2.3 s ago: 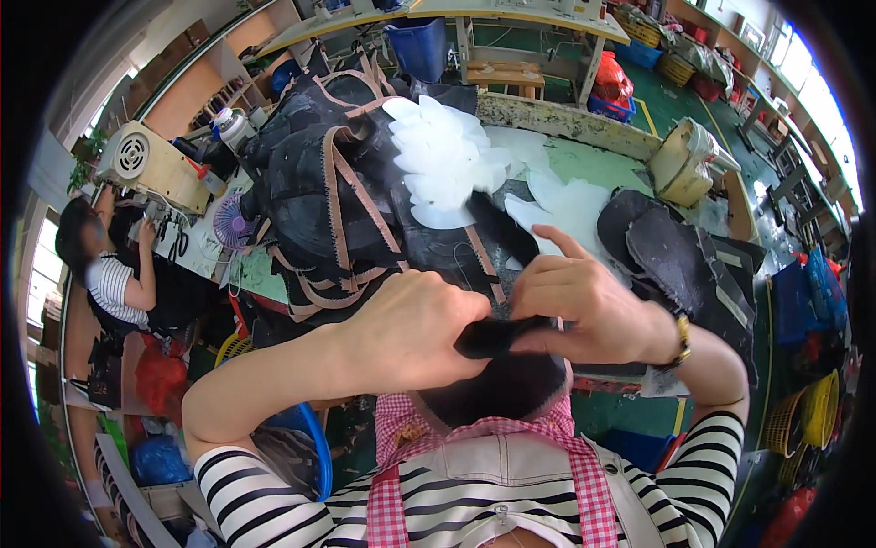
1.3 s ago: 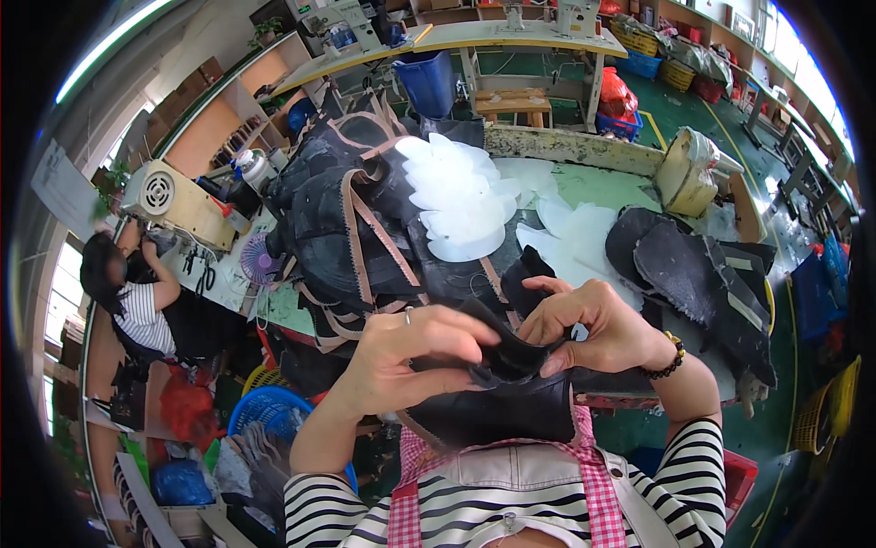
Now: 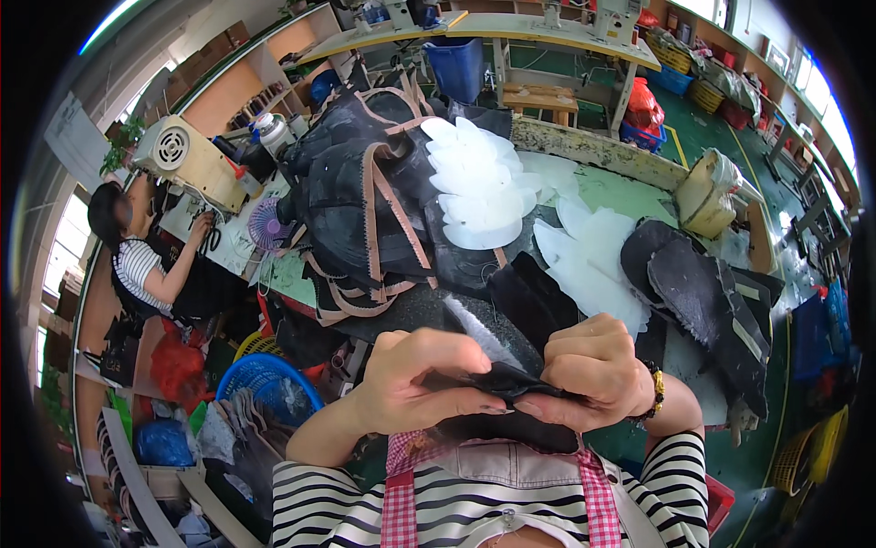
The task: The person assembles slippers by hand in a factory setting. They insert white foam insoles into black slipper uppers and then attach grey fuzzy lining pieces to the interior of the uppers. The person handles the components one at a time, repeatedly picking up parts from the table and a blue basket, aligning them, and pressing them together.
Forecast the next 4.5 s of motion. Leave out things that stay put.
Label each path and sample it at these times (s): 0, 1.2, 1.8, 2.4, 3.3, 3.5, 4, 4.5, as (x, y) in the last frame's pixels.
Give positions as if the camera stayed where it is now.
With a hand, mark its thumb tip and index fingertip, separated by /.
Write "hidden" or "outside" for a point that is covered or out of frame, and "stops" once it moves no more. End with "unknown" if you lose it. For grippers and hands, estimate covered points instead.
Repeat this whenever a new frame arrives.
black upper with grey fuzzy lining: (504, 390) (490, 357) (520, 346) (508, 350) (482, 365) (479, 361) (494, 253) (533, 336)
left hand: (494, 400)/(482, 371) (492, 300)/(487, 276) (494, 351)/(486, 276) (464, 353)/(447, 329) (453, 365)/(433, 341) (445, 361)/(419, 335) (449, 202)/(441, 162) (475, 370)/(486, 351)
right hand: (516, 404)/(559, 391) (516, 366)/(545, 336) (561, 381)/(616, 338) (569, 378)/(558, 358) (511, 350)/(541, 293) (516, 333)/(549, 305) (545, 197)/(602, 190) (550, 386)/(534, 358)

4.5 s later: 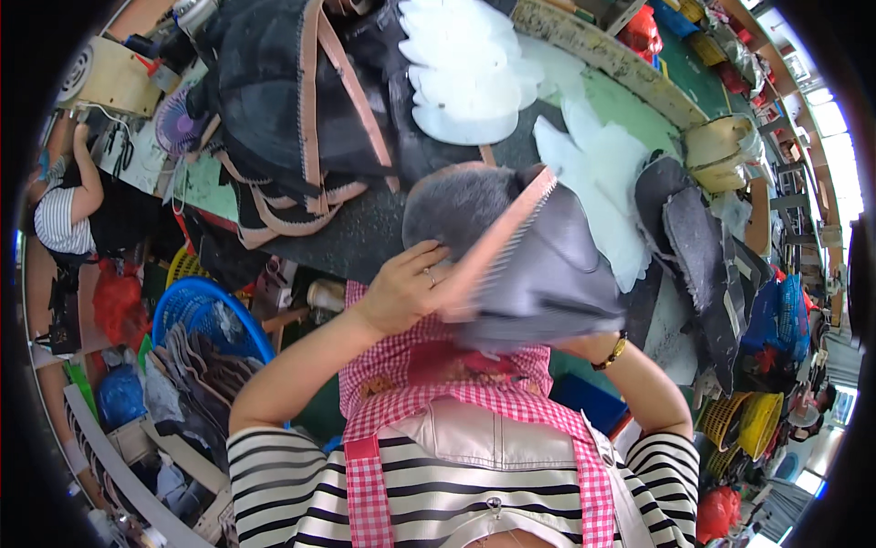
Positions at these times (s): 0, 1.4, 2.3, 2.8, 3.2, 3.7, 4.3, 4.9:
black upper with grey fuzzy lining: (517, 260) (491, 267) (503, 278) (501, 297) (507, 302) (507, 306) (502, 309) (507, 316)
left hand: (445, 302)/(458, 276) (429, 337)/(436, 315) (417, 230)/(403, 214) (412, 281)/(399, 265) (451, 258)/(434, 243) (467, 272)/(446, 253) (475, 282)/(453, 276) (507, 297)/(475, 283)
right hand: (529, 320)/(514, 286) (490, 261)/(470, 238) (470, 263)/(475, 234) (492, 271)/(513, 240) (483, 276)/(505, 242) (488, 281)/(507, 251) (534, 275)/(560, 262) (552, 289)/(561, 273)

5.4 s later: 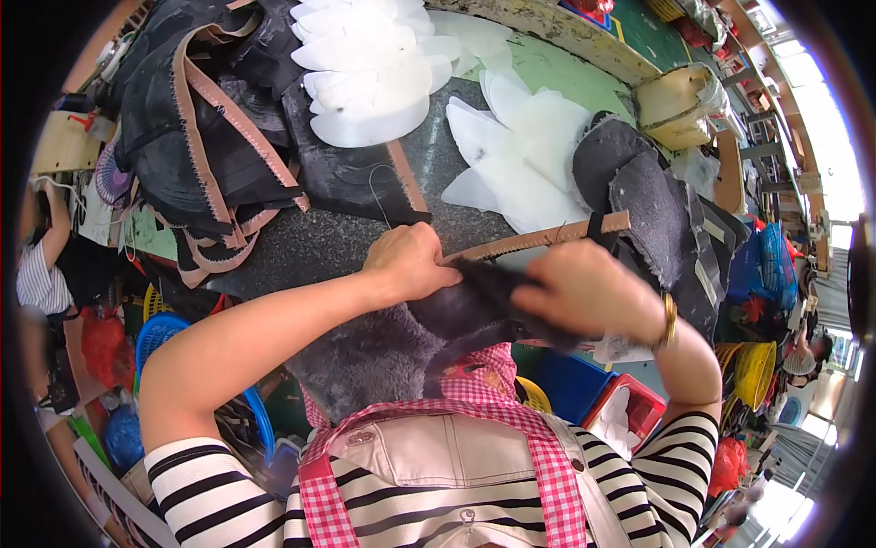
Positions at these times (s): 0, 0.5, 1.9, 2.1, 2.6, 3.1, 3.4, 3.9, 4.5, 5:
black upper with grey fuzzy lining: (445, 318) (456, 311) (464, 224) (457, 229) (432, 293) (428, 247) (447, 287) (450, 454) (442, 403) (419, 424)
left hand: (454, 277)/(424, 273) (497, 268)/(474, 257) (384, 190)/(374, 168) (374, 181)/(365, 163) (331, 213)/(331, 191) (397, 327)/(410, 264) (413, 304)/(434, 274) (382, 451)/(369, 439) (403, 418)/(383, 367) (457, 406)/(431, 417)
right hand: (532, 293)/(548, 284) (549, 292)/(560, 281) (436, 309)/(448, 238) (477, 352)/(492, 288) (409, 214)/(406, 173) (478, 343)/(465, 301) (556, 338)/(532, 297) (478, 456)/(449, 389) (469, 407)/(441, 363) (496, 413)/(485, 401)

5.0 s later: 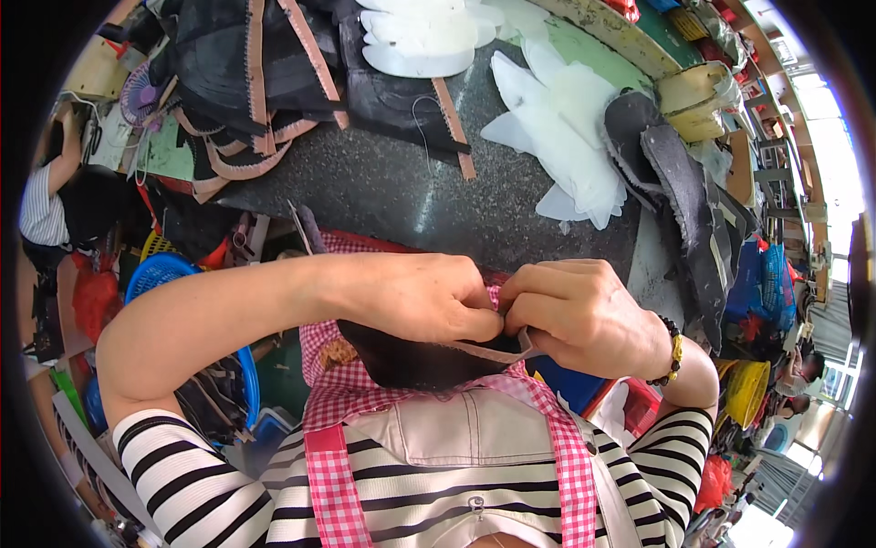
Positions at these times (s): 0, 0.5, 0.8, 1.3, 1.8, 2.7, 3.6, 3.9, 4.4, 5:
black upper with grey fuzzy lining: (445, 353) (478, 341) (496, 342) (483, 302) (481, 285) (565, 320) (429, 168) (428, 167) (421, 164) (424, 159)
left hand: (491, 331)/(456, 350) (465, 311)/(436, 329) (472, 341)/(466, 338) (434, 342)/(442, 320) (422, 303)/(383, 278) (552, 313)/(470, 285) (429, 235)/(457, 209) (466, 260)/(470, 214) (486, 224)/(482, 212) (381, 226)/(427, 176)
right hand: (529, 345)/(524, 323) (546, 358)/(532, 304) (535, 324)/(516, 269) (515, 285)/(492, 248) (434, 204)/(467, 214) (698, 303)/(661, 285) (541, 260)/(515, 215) (579, 239)/(579, 200) (545, 248)/(546, 215) (452, 273)/(450, 204)

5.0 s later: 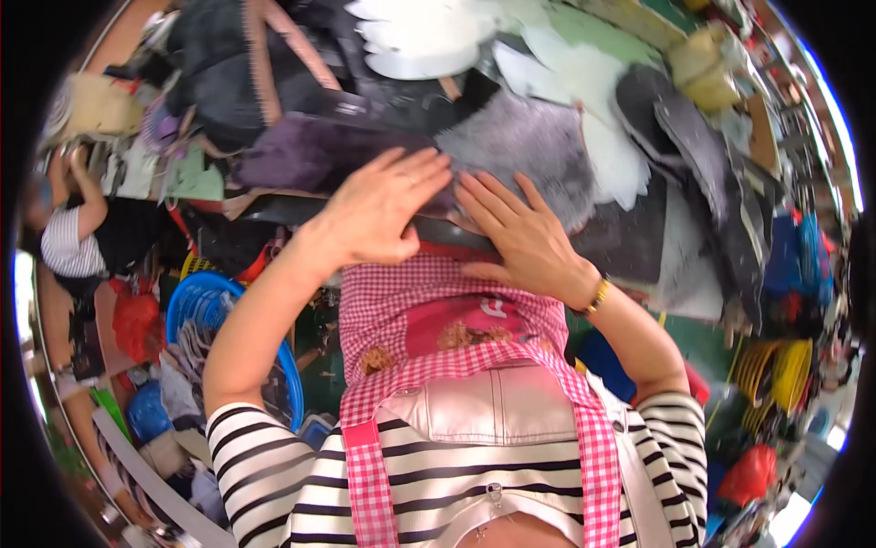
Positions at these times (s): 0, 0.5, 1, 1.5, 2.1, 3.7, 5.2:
black upper with grey fuzzy lining: (438, 158) (375, 166) (167, 422) (197, 430) (221, 376) (220, 349) (220, 349)
black upper with tan trim: (216, 75) (216, 75) (216, 75) (216, 75) (216, 75) hidden (411, 96)
white half-moon toe insert: hidden hidden hidden hidden hidden (561, 105) (504, 173)
left hand: (405, 227)/(444, 173) (378, 217)/(314, 198) (182, 398)/(174, 367) (230, 394)/(243, 377) (237, 305)/(211, 327) unknown
right hand: (480, 267)/(470, 198) (519, 128)/(533, 88) (220, 164)/(157, 141) (326, 228)/(284, 213) (395, 252)/(367, 234) (602, 125)/(580, 91) (551, 165)/(559, 167)

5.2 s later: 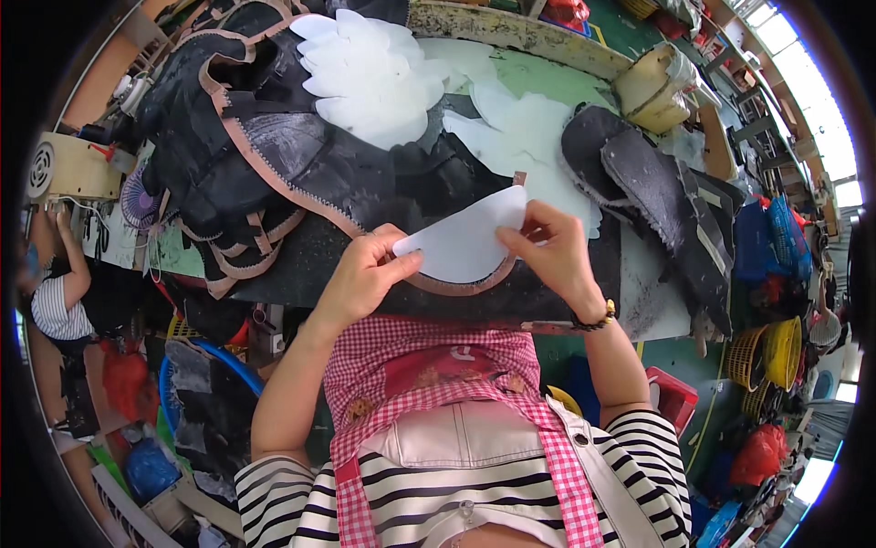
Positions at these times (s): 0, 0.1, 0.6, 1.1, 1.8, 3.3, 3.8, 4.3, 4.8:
black upper with tan trim: (370, 185) (370, 185) (370, 185) (370, 185) (427, 253) (440, 230) (440, 230) (426, 236) (464, 376)
white half-moon toe insert: (463, 242) (463, 244) (462, 254) (456, 258) (551, 263) (548, 238) (548, 238) (548, 238) (555, 262)
white curved heel insert: hidden hidden hidden hidden (375, 129) (383, 268) (387, 265) (363, 265) hidden
left hand: (419, 253)/(421, 259) (419, 256)/(418, 262) (422, 262)/(417, 262) (406, 275)/(406, 252) (414, 280)/(417, 249) (331, 275)/(332, 295) (370, 295)/(364, 285) (353, 290)/(350, 284) (393, 395)/(415, 336)
right hand: (505, 231)/(513, 230) (498, 240)/(511, 235) (497, 243)/(515, 242) (494, 270)/(498, 235) (463, 166)/(440, 126) (423, 288)/(407, 255) (409, 293)/(399, 266) (395, 298)/(405, 281) (447, 382)/(430, 336)

